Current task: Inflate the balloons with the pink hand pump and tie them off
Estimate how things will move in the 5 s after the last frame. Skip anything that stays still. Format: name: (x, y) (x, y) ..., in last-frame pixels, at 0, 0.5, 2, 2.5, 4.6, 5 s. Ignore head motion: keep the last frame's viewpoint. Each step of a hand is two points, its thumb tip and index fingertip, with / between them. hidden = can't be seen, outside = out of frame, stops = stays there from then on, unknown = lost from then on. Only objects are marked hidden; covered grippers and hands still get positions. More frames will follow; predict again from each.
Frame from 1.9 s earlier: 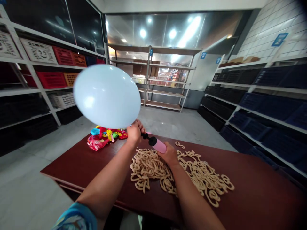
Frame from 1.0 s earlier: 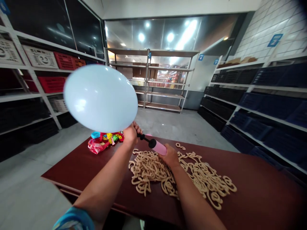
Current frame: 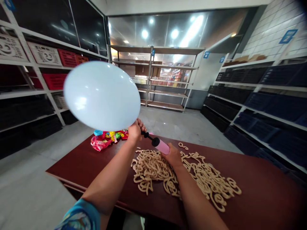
light blue balloon: (102, 96) (92, 91) (117, 107) (102, 122) (173, 131) (175, 130)
pink hand pump: (161, 146) (161, 145) (159, 146) (163, 151) (193, 172) (193, 172)
left hand: (141, 120)/(139, 123) (137, 119)/(135, 121) (145, 128)/(143, 130) (146, 132)/(144, 134) (160, 161)/(159, 162) (156, 153)/(154, 157)
right hand: (162, 152)/(166, 147) (162, 152)/(166, 145) (160, 152)/(165, 148) (153, 152)/(156, 138) (155, 152)/(154, 154) (155, 152)/(153, 149)

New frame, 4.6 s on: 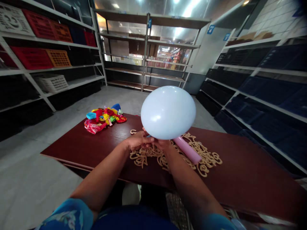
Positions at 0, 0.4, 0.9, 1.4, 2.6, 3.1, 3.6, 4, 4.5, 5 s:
light blue balloon: (168, 112) (170, 111) (148, 109) (147, 109) (147, 116) (144, 108) (152, 108) (140, 107) (144, 111) (143, 114)
beige S-shaped hook: hidden hidden (142, 143) (147, 133) (121, 115) (138, 123) (140, 125) (139, 129) (142, 131) (142, 131)
left hand: (155, 140)/(153, 141) (150, 133)/(149, 137) (137, 123)/(137, 127) (141, 126)/(141, 131) (144, 133)/(144, 135) (144, 124)/(140, 125) (145, 125)/(142, 127) (137, 125)/(139, 130) (141, 131)/(143, 133) (141, 130)/(143, 134)
right hand: (150, 132)/(149, 135) (149, 132)/(148, 130) (140, 144)/(142, 144) (150, 130)/(150, 132) (134, 123)/(130, 117) (149, 128)/(145, 131) unknown

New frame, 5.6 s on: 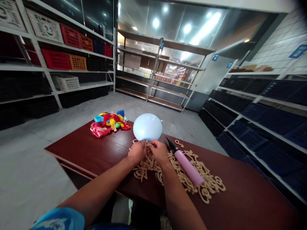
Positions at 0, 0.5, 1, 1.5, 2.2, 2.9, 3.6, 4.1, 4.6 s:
light blue balloon: (147, 128) (146, 127) (151, 128) (147, 126) (145, 130) (153, 126) (157, 118) hidden hidden
beige S-shaped hook: (147, 144) (149, 142) (147, 141) (147, 140) (156, 145) (157, 141) (160, 130) hidden hidden
left hand: (146, 143)/(145, 147) (149, 140)/(149, 147) (147, 140)/(147, 145) (146, 140)/(147, 144) (154, 147)/(152, 153) (152, 139)/(153, 145) (135, 124)/(137, 123) (126, 124)/(125, 122) unknown
right hand: (148, 143)/(148, 145) (152, 140)/(150, 142) (150, 142)/(148, 144) (149, 141)/(150, 142) (160, 139)/(160, 140) (162, 138)/(162, 138) (159, 137)/(167, 131) (151, 143)/(158, 132) (150, 143)/(157, 132)

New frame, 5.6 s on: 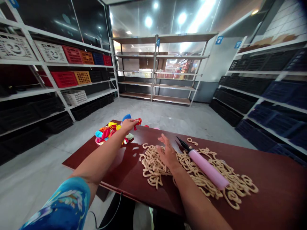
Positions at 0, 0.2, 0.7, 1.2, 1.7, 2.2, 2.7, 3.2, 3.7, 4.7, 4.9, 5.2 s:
pink hand pump: (207, 167) (207, 167) (207, 167) (206, 166) (180, 170) (173, 169) (167, 162) (161, 149) (165, 144) (171, 144) (172, 142) (173, 142)
red balloon with gold print: (138, 122) (147, 133) (161, 148) (144, 144) (129, 143) (128, 142) (131, 141) (124, 133) (137, 127) (140, 118) (130, 103) (117, 86)
left hand: (139, 121)/(138, 124) (145, 127)/(148, 129) (159, 148)/(161, 150) (150, 145)/(150, 139) (139, 145)/(137, 134) (139, 145)/(134, 136) (136, 134)/(137, 136) (133, 121)/(134, 131) (144, 116)/(150, 122) (156, 121)/(154, 123) (149, 110)/(147, 112) (141, 98)/(138, 100)
right hand: (160, 147)/(163, 134) (159, 146)/(159, 137) (164, 141)/(163, 138) (199, 165)/(207, 160) (190, 182)/(188, 167) (183, 181)/(180, 166) (175, 171)/(174, 158) (168, 157)/(167, 144) (167, 153)/(171, 146) (172, 152)/(176, 145) (174, 150)/(177, 144) (175, 150)/(178, 144)

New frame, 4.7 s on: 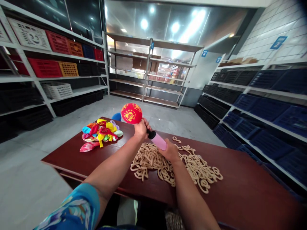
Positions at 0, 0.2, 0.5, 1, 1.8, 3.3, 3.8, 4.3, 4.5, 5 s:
red balloon with gold print: (131, 114) (123, 99) (112, 82) (121, 95) (132, 110) (98, 76) (124, 104) (106, 87) (124, 106) (88, 75)
left hand: (146, 119)/(144, 120) (140, 107)/(138, 109) (133, 96)/(131, 97) unknown

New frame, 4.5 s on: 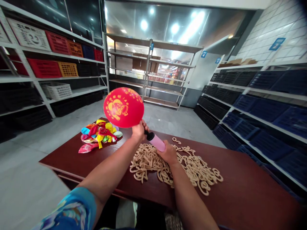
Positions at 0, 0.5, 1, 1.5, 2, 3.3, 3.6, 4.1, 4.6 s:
red balloon with gold print: (124, 107) (87, 76) (123, 108) (87, 81) (112, 103) (89, 84) (120, 106) (72, 71) (117, 103)
left hand: (144, 120)/(142, 123) (127, 102)/(124, 104) (144, 122)/(142, 124) (127, 105)/(125, 107) (138, 118)/(136, 120) (129, 108)/(127, 110) (143, 122)/(141, 125) (122, 103)/(120, 105) (141, 121)/(139, 123)

